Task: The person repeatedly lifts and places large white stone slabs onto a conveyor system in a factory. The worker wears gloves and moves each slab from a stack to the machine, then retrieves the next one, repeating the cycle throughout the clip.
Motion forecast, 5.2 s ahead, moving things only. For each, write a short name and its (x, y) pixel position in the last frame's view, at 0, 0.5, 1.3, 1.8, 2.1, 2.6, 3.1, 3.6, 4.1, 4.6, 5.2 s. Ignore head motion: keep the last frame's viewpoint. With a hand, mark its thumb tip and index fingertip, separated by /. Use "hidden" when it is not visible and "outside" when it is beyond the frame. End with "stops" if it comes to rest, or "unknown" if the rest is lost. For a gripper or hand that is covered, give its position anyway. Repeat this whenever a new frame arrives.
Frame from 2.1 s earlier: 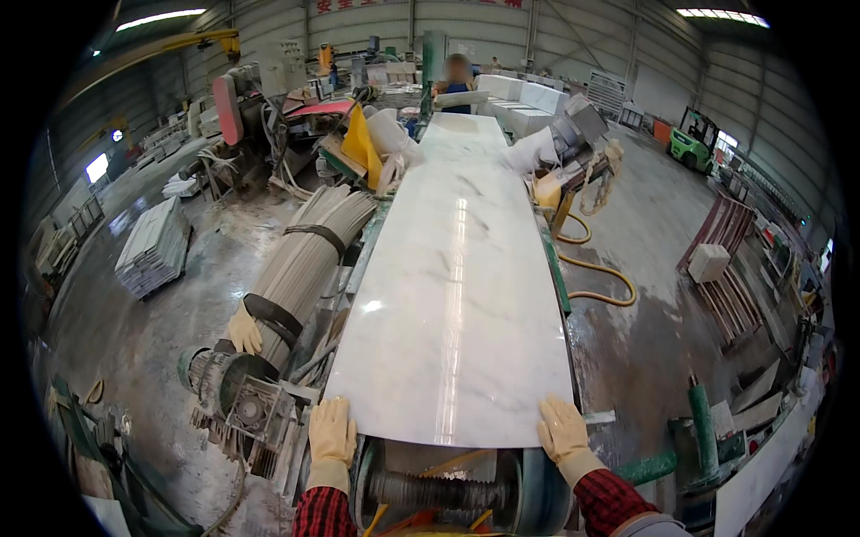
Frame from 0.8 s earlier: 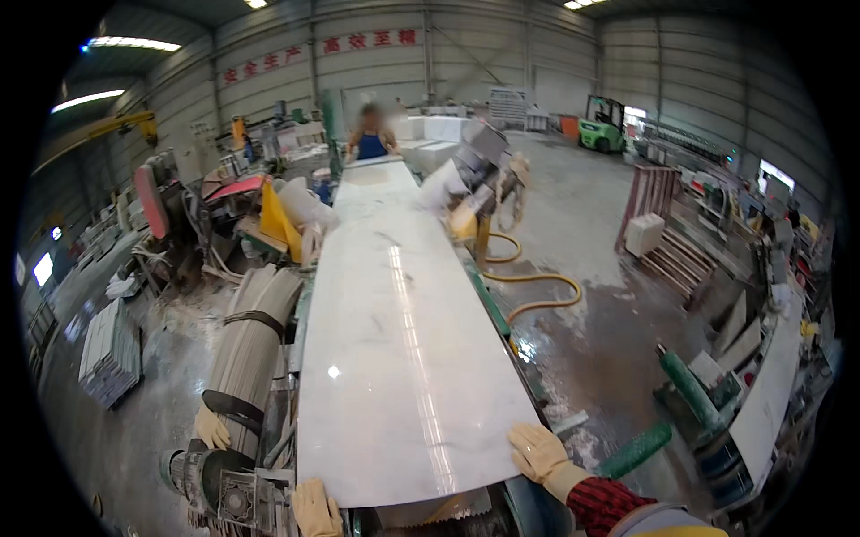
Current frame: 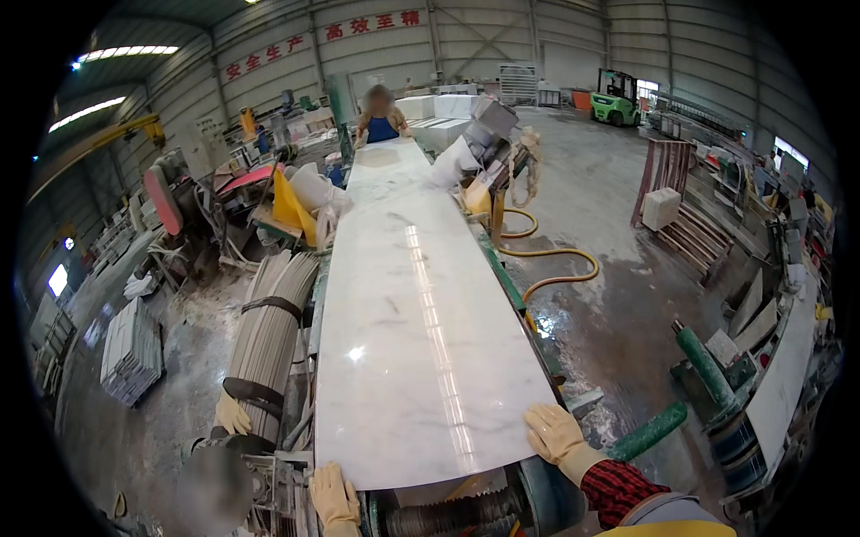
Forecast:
white marble slab: (430, 413) (430, 419) (434, 426) (431, 431) (432, 434) (432, 437) (434, 441) (433, 442) (434, 444) (435, 449) (435, 453)
left hand: (350, 486)/(334, 467) (352, 485)/(336, 467) (353, 492)/(338, 473) (352, 493)/(338, 477) (352, 495)/(338, 478) (352, 498)/(339, 480) (350, 499)/(339, 482) (354, 502)/(339, 484) (355, 504)/(339, 487) stops
right hand: (532, 432)/(530, 417) (531, 436)/(529, 417) (524, 417)/(522, 396) (528, 416)/(525, 398) (527, 416)/(526, 400) (530, 418)/(527, 400) (534, 416)/(529, 404) (534, 419)/(529, 405) stops

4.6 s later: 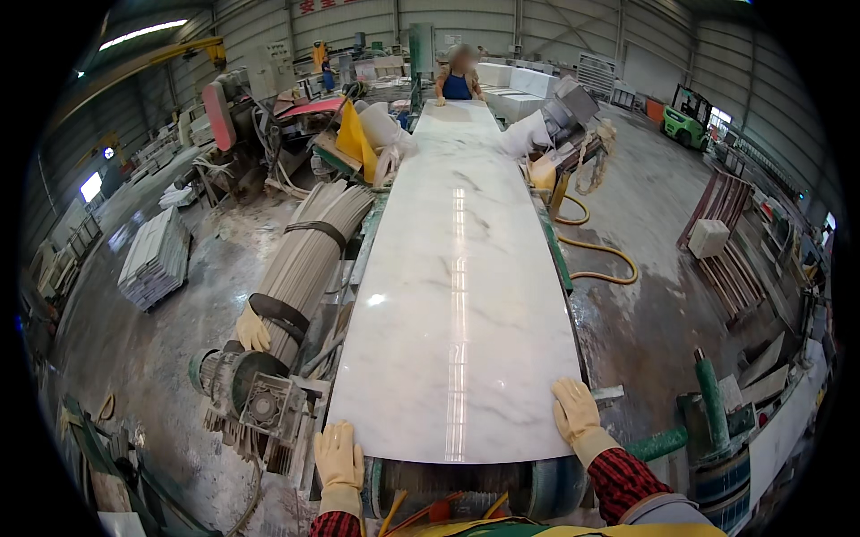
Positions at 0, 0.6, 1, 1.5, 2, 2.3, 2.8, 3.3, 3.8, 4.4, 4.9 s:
white marble slab: (457, 405) (456, 410) (457, 412) (458, 415) (478, 387) (484, 390) (484, 394) (482, 406) (461, 411) (461, 415) (461, 418)
left hand: (358, 449)/(348, 428) (357, 452)/(348, 428) (357, 453)/(348, 433) (355, 454)/(346, 434) (377, 409)/(366, 387) (369, 403)/(359, 384) (373, 405)/(362, 385) (371, 412)/(360, 390) (362, 415)/(360, 398) stops
right hand: (558, 403)/(557, 389) (558, 406)/(556, 390) (558, 407)/(558, 392) (557, 412)/(555, 397) (549, 408)/(548, 394) (542, 411)/(541, 395) (544, 415)/(542, 399) (546, 418)/(544, 403) (558, 422)/(558, 409) stops

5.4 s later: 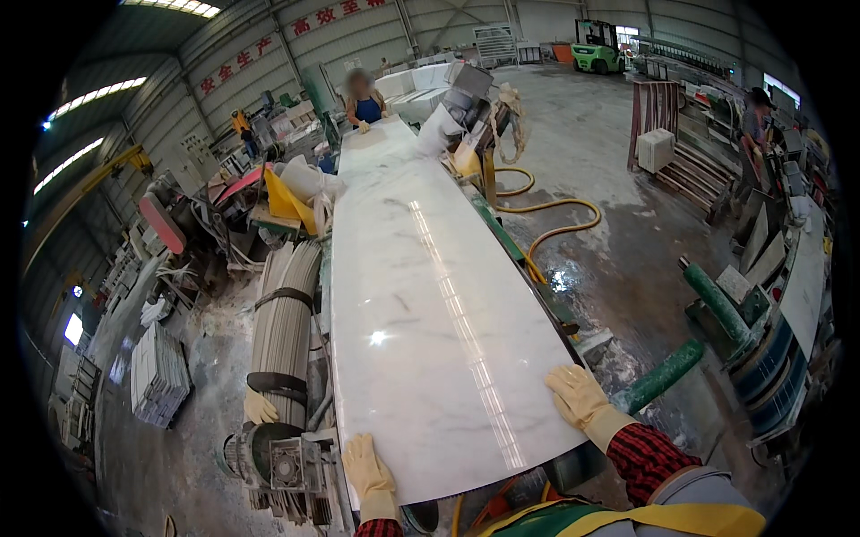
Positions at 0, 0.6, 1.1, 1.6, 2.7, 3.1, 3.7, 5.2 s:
white marble slab: (461, 420) (462, 428) (470, 430) (468, 427) (528, 433) (621, 372) (743, 406) (774, 373)
left hand: (376, 451)/(369, 438) (380, 455)/(367, 441) (376, 455)/(364, 439) (383, 447)/(373, 425) (413, 434)/(399, 420) (503, 377)/(477, 374) (706, 389)/(688, 401) (749, 355)/(736, 360)
right hand: (557, 395)/(551, 384) (566, 413)/(564, 399) (570, 499)/(570, 482) (490, 466)/(486, 461) (518, 510)/(510, 498) (630, 442)/(623, 427) (762, 422)/(759, 423) (774, 420)/(769, 422)

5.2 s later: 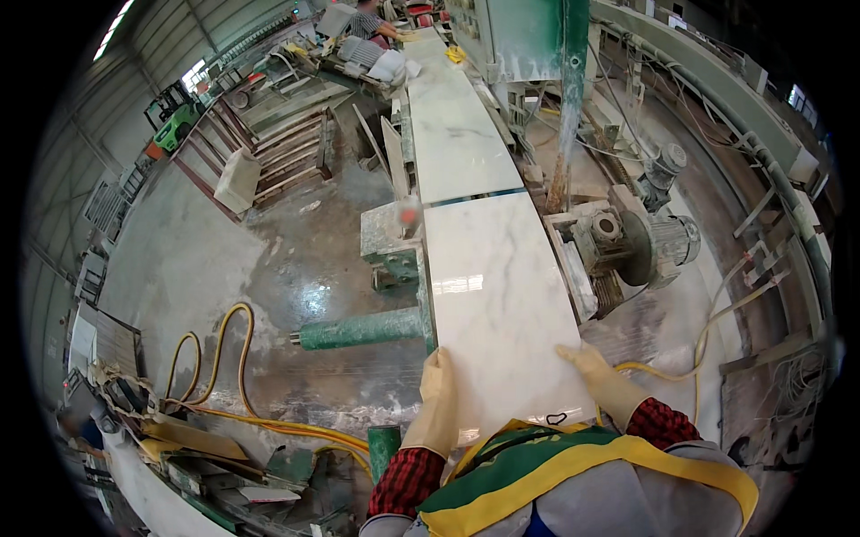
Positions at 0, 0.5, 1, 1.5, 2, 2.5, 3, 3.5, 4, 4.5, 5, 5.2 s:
white marble slab: (500, 306) (499, 293) (498, 287) (490, 277) (488, 275) (489, 273) (499, 270) (502, 275) (492, 278) stops
left hand: (443, 348)/(440, 351) (441, 335)/(437, 339) (442, 327)/(441, 334) (440, 326)/(434, 331) (435, 329)/(433, 336) (432, 397)/(448, 395) (436, 382)/(446, 374) (443, 413)/(450, 396) (302, 502)/(308, 490) outside stops
right hand: (558, 349)/(555, 341) (552, 334)/(551, 331) (555, 343)/(555, 322) (504, 303)/(508, 273) (491, 292)/(497, 261) (483, 288)/(488, 260) (450, 386)/(441, 362) (499, 373)/(490, 348) (594, 344)/(597, 327) (546, 386)/(545, 376) (546, 418)/(541, 409) (559, 427)/(557, 422)

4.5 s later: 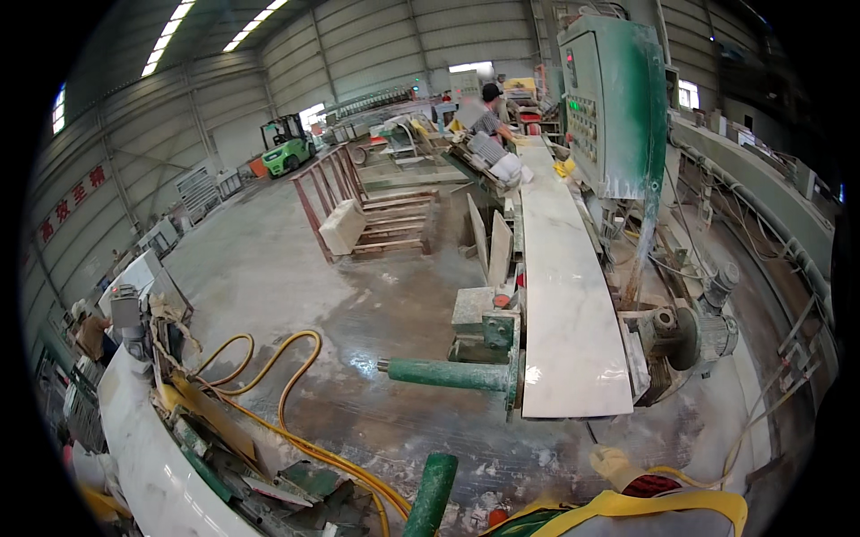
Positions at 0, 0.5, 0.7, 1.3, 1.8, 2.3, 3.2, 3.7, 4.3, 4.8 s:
right hand: (592, 457)/(592, 451) (585, 486)/(581, 481) (592, 501)/(590, 500) (572, 517)/(567, 516) outside outside outside outside outside outside

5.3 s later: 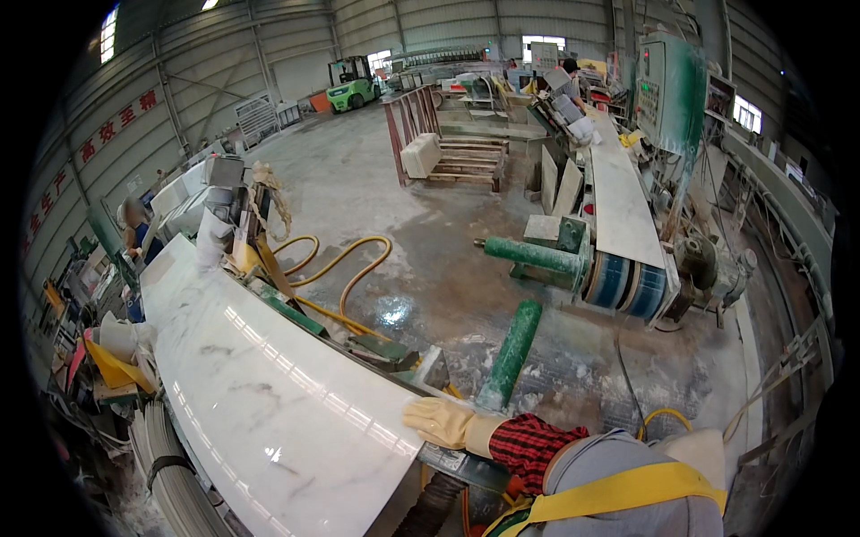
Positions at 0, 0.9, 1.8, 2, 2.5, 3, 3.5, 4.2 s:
right hand: (421, 434)/(407, 420) (428, 435)/(414, 422) (429, 438)/(415, 424) (429, 437)/(414, 424) (432, 438)/(420, 427) (432, 441)/(417, 427) stops

